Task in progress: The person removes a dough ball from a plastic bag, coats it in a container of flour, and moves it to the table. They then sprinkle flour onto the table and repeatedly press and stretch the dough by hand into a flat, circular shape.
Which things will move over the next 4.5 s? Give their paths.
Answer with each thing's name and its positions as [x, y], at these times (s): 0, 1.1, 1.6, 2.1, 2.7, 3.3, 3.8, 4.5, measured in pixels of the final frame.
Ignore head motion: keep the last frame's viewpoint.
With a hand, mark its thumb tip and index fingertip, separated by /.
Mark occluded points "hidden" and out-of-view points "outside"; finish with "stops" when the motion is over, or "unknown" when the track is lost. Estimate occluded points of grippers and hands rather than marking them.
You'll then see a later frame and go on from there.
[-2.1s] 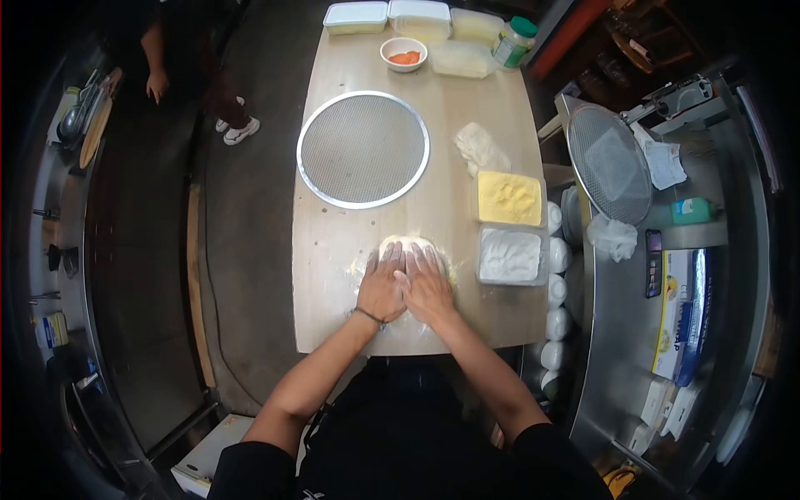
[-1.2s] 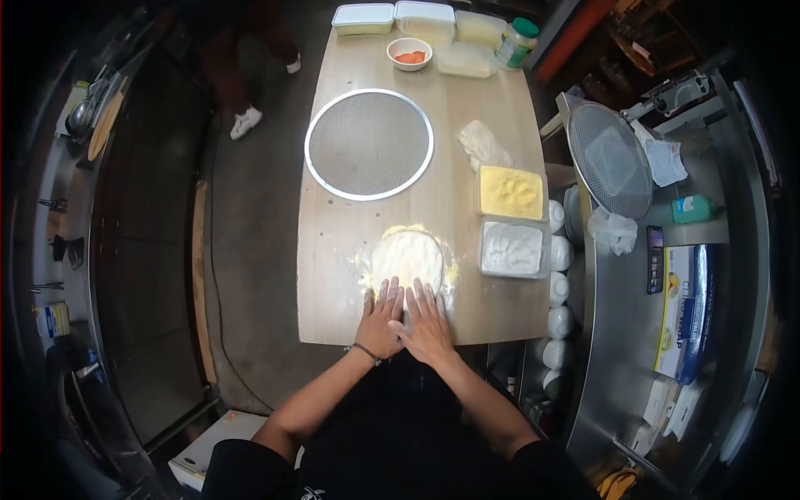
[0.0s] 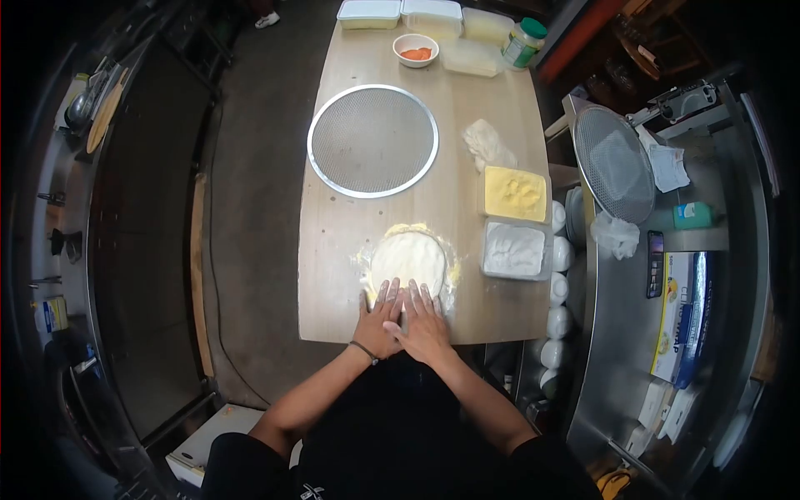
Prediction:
round white pizza dough: [409, 265] [409, 267] [407, 272] [412, 267] [407, 275] [411, 265] [410, 270] [407, 281]
left hand: [407, 333]/[399, 287] [406, 310]/[398, 265] [401, 339]/[393, 299] [410, 291]/[407, 255] unknown
right hand: [385, 322]/[408, 287] [389, 296]/[412, 264] [395, 338]/[412, 303] [396, 289]/[412, 255] [402, 321]/[416, 295] [400, 274]/[414, 243] [390, 293]/[406, 259] [407, 327]/[416, 313]

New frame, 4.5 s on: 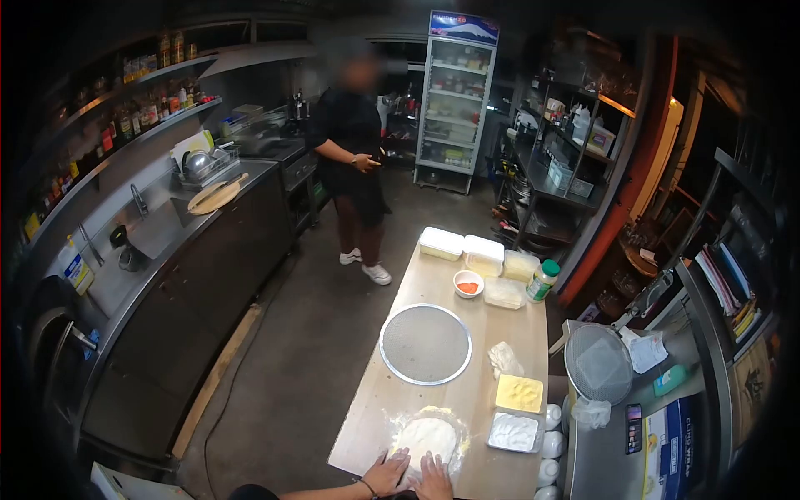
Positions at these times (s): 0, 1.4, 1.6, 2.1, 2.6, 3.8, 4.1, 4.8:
left hand: [410, 478]/[408, 455] [411, 486]/[416, 453] [412, 483]/[415, 453] [428, 455]/[433, 429] [426, 465]/[426, 431] [418, 429]/[426, 430] [401, 418]/[405, 418] [424, 436]/[427, 426]
right hand: [418, 478]/[427, 472] [407, 474]/[423, 453] [409, 476]/[424, 457] [421, 447]/[437, 429] [415, 447]/[432, 431] [438, 439]/[429, 436] [459, 442]/[451, 438] [444, 457]/[449, 449]

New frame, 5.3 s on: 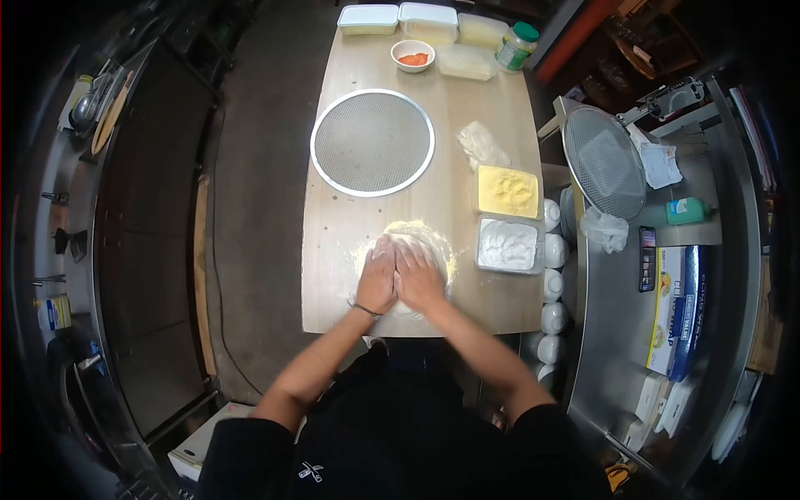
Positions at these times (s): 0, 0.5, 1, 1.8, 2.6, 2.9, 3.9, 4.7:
round white pizza dough: [402, 266] [401, 268] [402, 269] [398, 266] [398, 265] [399, 269] [400, 266] [378, 291]
left hand: [401, 280]/[403, 245] [399, 274]/[393, 243] [391, 270]/[398, 237] [390, 261]/[383, 230] [394, 257]/[386, 228] [388, 267]/[387, 232] [391, 266]/[387, 237] [358, 264]/[378, 264]
right hand: [399, 267]/[409, 238] [398, 274]/[398, 242] [392, 264]/[417, 241] [373, 273]/[401, 246] [377, 266]/[402, 239] [377, 266]/[406, 243] [374, 267]/[398, 235] [401, 271]/[387, 264]

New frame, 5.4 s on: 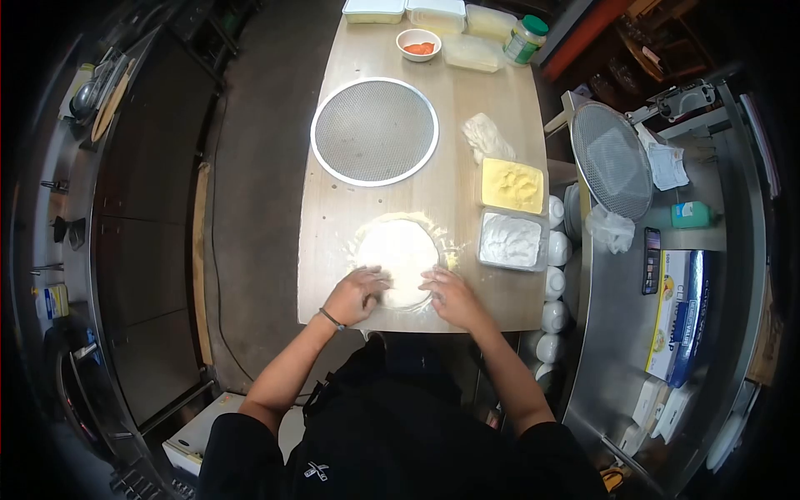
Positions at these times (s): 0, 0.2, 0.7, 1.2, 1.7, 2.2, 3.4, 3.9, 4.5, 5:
left hand: [368, 288]/[390, 277] [400, 270]/[399, 241] [397, 263]/[392, 228] [396, 298]/[388, 256] [399, 334]/[385, 291] [395, 292]/[382, 259] [388, 325]/[377, 284] [395, 284]/[387, 254] [396, 271]/[388, 235] [393, 317]/[383, 272]
right hand: [432, 295]/[422, 283] [385, 279]/[398, 244] [378, 257]/[401, 227] [374, 287]/[398, 252] [376, 324]/[397, 288] [393, 283]/[415, 250] [378, 320]/[394, 285] [389, 293]/[408, 261] [376, 269]/[395, 233] [372, 306]/[392, 267]

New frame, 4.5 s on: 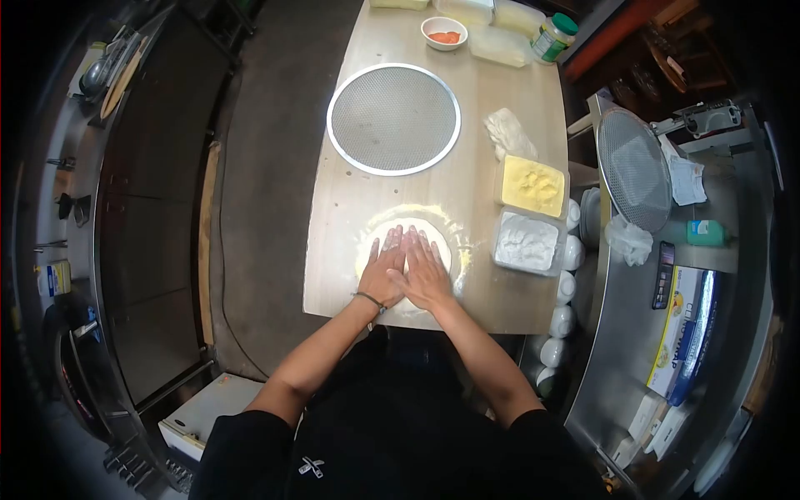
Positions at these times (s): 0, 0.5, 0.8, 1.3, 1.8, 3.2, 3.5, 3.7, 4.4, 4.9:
left hand: [409, 265]/[403, 228] [401, 312]/[394, 265] [402, 332]/[396, 284] [400, 287]/[395, 256] [406, 283]/[399, 242] [402, 257]/[394, 226] [402, 258]/[391, 225] [403, 263]/[383, 232] [406, 255]/[393, 220] [420, 256]/[398, 227]
right hand: [388, 263]/[409, 227] [381, 300]/[405, 261] [383, 315]/[406, 275] [399, 289]/[415, 260] [394, 276]/[415, 244] [400, 250]/[417, 222] [403, 256]/[424, 228] [405, 256]/[417, 222] [389, 253]/[406, 219] [403, 257]/[420, 223]

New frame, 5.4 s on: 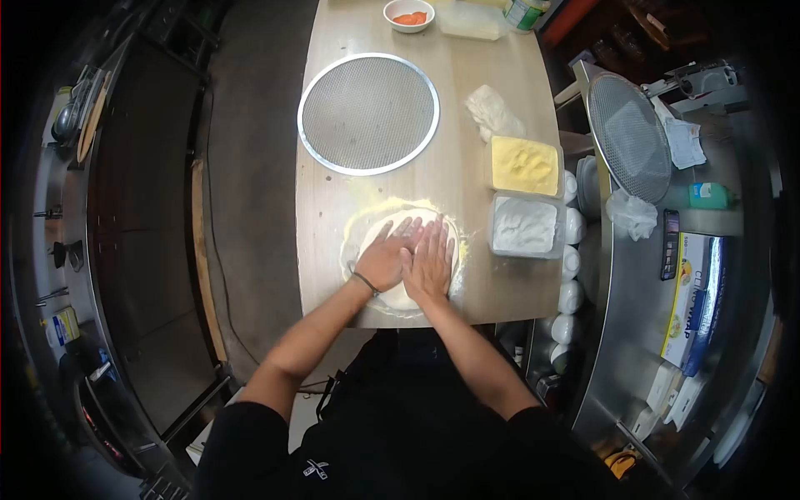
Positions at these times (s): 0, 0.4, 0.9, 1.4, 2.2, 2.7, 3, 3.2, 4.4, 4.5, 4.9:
left hand: [407, 247]/[405, 213] [410, 256]/[402, 220] [407, 243]/[393, 211] [388, 232]/[380, 205] [399, 236]/[394, 210] [404, 241]/[395, 209] [401, 238]/[382, 213] [393, 261]/[391, 233] [411, 305]/[398, 258] [412, 307]/[400, 258] [407, 269]/[399, 232]
right hand: [403, 245]/[430, 219] [398, 255]/[413, 220] [401, 245]/[415, 213] [512, 227]/[512, 218] [390, 269]/[391, 243] [400, 238]/[412, 206] [419, 231]/[439, 200] [436, 255]/[434, 233] [393, 287]/[408, 249] [391, 289]/[408, 253] [395, 270]/[409, 236]

